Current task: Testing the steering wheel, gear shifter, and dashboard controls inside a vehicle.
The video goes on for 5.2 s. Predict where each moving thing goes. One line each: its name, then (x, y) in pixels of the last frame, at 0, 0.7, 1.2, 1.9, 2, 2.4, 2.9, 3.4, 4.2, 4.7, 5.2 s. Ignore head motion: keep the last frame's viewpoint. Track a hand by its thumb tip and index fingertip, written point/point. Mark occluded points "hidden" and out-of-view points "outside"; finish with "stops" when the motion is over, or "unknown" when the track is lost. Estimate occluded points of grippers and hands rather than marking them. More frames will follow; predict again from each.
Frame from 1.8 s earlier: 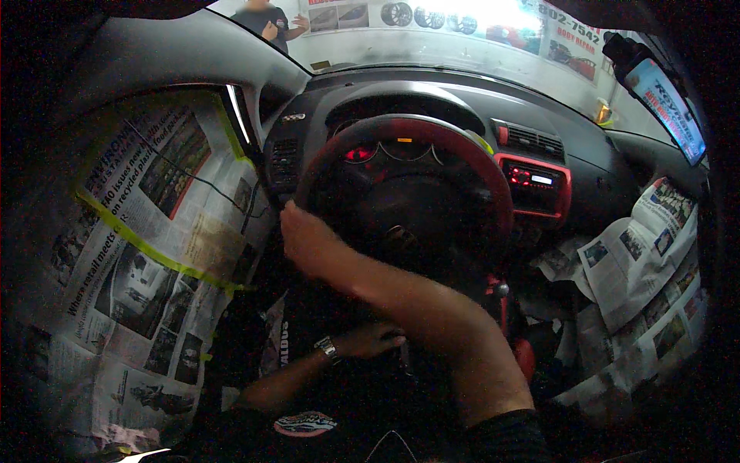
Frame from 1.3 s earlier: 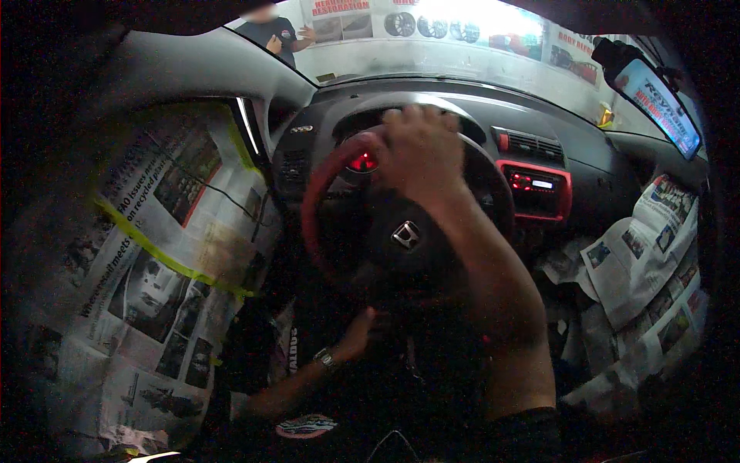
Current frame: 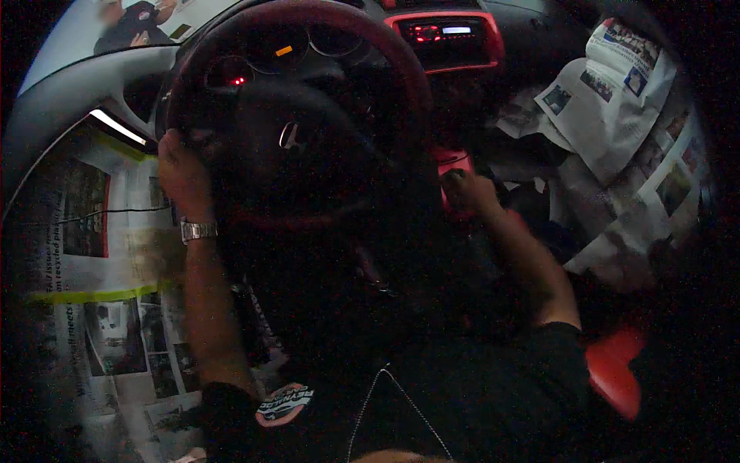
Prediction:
gear shifter with silver knob: (460, 183) (488, 181) (483, 174) (482, 168) (484, 167) (457, 173) (488, 182) (465, 168) (482, 200) stops
left hand: (169, 133)/(171, 133) (174, 141)/(176, 139) (167, 143)/(167, 141) (171, 139)/(175, 140) (172, 139)/(179, 142) (173, 138)/(176, 141) (177, 141)/(181, 139) (178, 135)/(181, 133) (453, 158)/(456, 146) (295, 197)/(286, 173) (208, 161)/(173, 149)
right hand: (453, 192)/(452, 174) (478, 169)/(483, 169) (467, 163)/(472, 160) (469, 157)/(477, 157) (470, 157)/(477, 156) (449, 163)/(458, 160) (476, 175)/(484, 165) (454, 155)/(459, 134) (338, 130)/(333, 123) (412, 119)/(437, 105) (395, 151)/(431, 143)

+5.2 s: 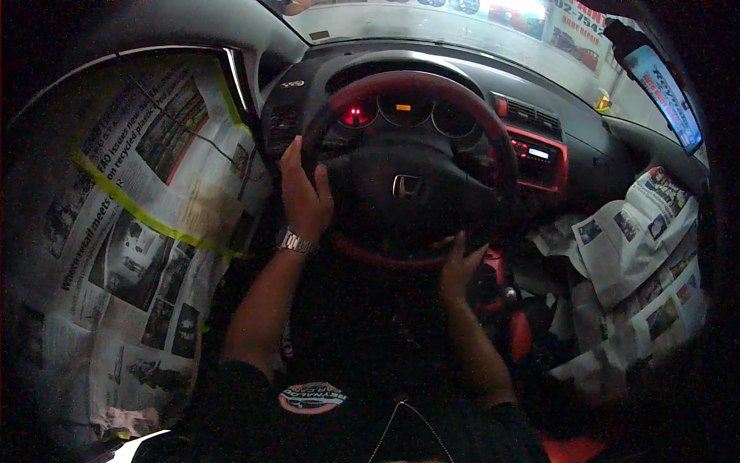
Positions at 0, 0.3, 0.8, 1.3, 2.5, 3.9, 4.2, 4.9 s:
left hand: (321, 165)/(296, 136) (320, 163)/(297, 135) (317, 156)/(302, 128) (311, 158)/(301, 129) (498, 115)/(473, 117) (507, 157)/(500, 155) (513, 169)/(505, 166) (523, 181)/(508, 174)
right hand: (458, 232)/(483, 237) (458, 234)/(480, 236) (457, 238)/(485, 245) (456, 239)/(476, 237) (449, 253)/(458, 244) (437, 259)/(442, 254) (427, 265)/(431, 258) (433, 264)/(440, 256)

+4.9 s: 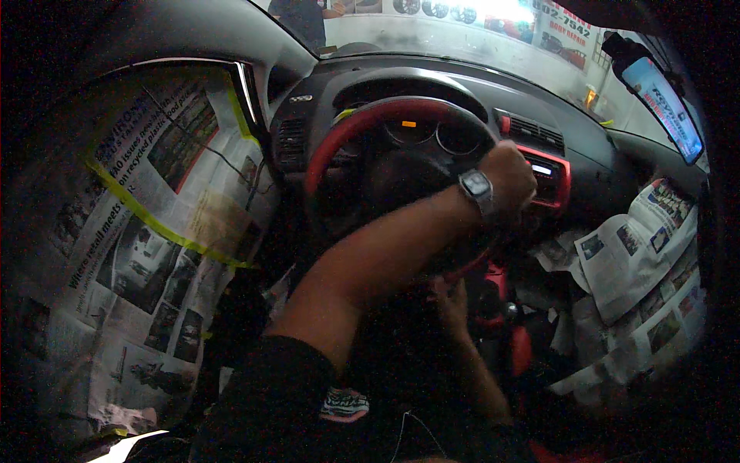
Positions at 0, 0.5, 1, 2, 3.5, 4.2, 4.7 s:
left hand: (525, 197)/(511, 190) (431, 108)/(394, 103) (356, 134)/(334, 123) (353, 135)/(330, 125) (328, 155)/(309, 150) (323, 178)/(303, 175) (323, 180)/(306, 177)
right hand: (436, 279)/(443, 271) (447, 278)/(454, 276) (451, 272)/(465, 270) (460, 268)/(466, 266) (475, 281)/(483, 272) stops

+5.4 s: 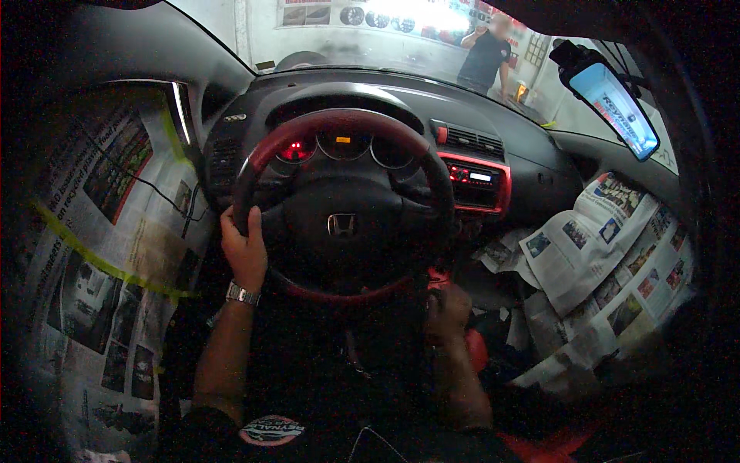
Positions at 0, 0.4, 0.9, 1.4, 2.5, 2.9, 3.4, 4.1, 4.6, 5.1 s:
red and black steering wheel: (343, 210) (344, 210) (352, 205) (377, 236) stops
gear shifter with silver knob: (449, 304) (461, 308) (464, 292) (461, 290) hidden hidden hidden hidden hidden hidden
newspaper-covered car door: (106, 269) (106, 269) (106, 269) (106, 269) (110, 350) (124, 353) (149, 340) (115, 284) (123, 245) (123, 245)
left hand: (254, 207)/(238, 203) (255, 207)/(237, 203) (269, 203)/(250, 201) (242, 230)/(227, 220) (122, 271)/(102, 269) (135, 271)/(120, 270) (154, 228)/(142, 229) (122, 276)/(111, 278) (296, 293)/(278, 276) (320, 305)/(292, 262)
right hand: (438, 295)/(447, 282) (456, 306)/(462, 302) (450, 283)/(452, 281) (455, 280)/(460, 277) (362, 249)/(368, 241) (331, 254)/(336, 246) (318, 248)/(323, 240) (315, 246)/(320, 238) (342, 236)/(347, 227) (411, 247)/(417, 239)

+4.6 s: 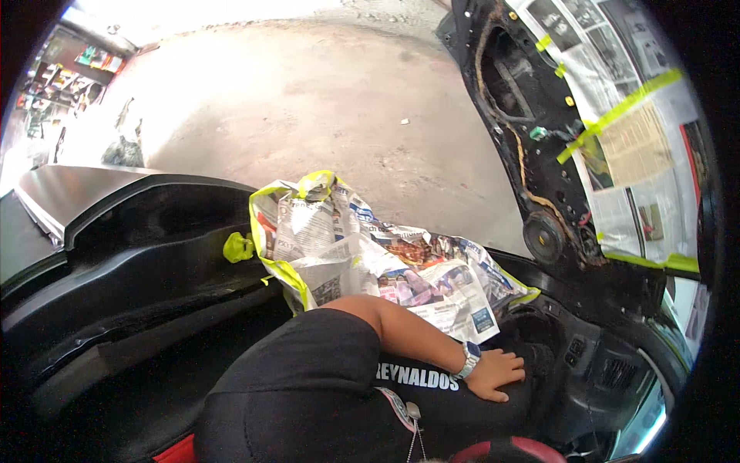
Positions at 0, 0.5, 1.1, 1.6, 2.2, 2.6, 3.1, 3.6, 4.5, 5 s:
red and black steering wheel: (509, 454) (509, 454) (509, 454) (509, 454) (509, 454) (509, 454) (509, 454) (509, 454) outside outside
left hand: (498, 398)/(520, 375) (479, 418)/(527, 397) (480, 408)/(527, 392) (485, 403)/(531, 383) (489, 405)/(535, 382) (488, 402)/(530, 392) (489, 403)/(532, 391) (487, 400)/(529, 395) outside/(600, 446) (585, 448)/(586, 433)
right hand: (524, 390)/(529, 391) (486, 438)/(490, 440) (414, 459)/(414, 461) outside (428, 462)/outside outside outside outside outside outside

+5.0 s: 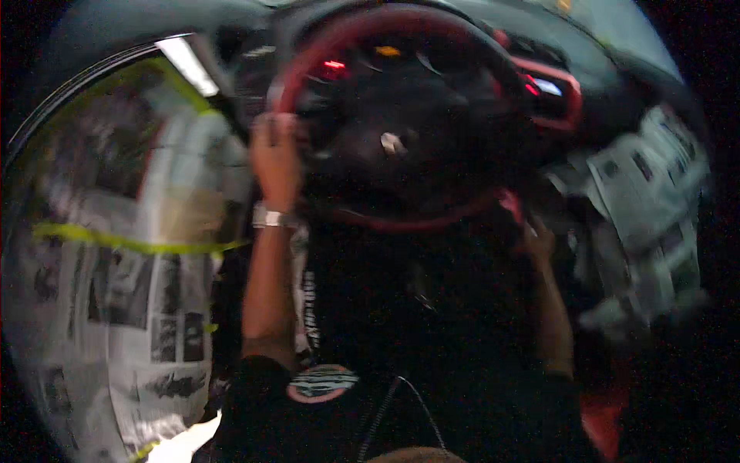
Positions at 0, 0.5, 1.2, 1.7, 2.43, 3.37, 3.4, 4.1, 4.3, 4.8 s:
left hand: (286, 114)/(287, 120) (300, 162)/(303, 162) (323, 194)/(331, 189) (286, 123)/(287, 124) (285, 118)/(281, 115) stops
right hand: (526, 224)/(532, 213) (535, 200)/(536, 190) (518, 105)/(526, 91) (485, 188)/(496, 185) (485, 184)/(494, 182) (480, 187)/(496, 185) (480, 187)/(495, 186) (479, 189)/(499, 188) (479, 187)/(498, 187) (473, 185)/(489, 180)

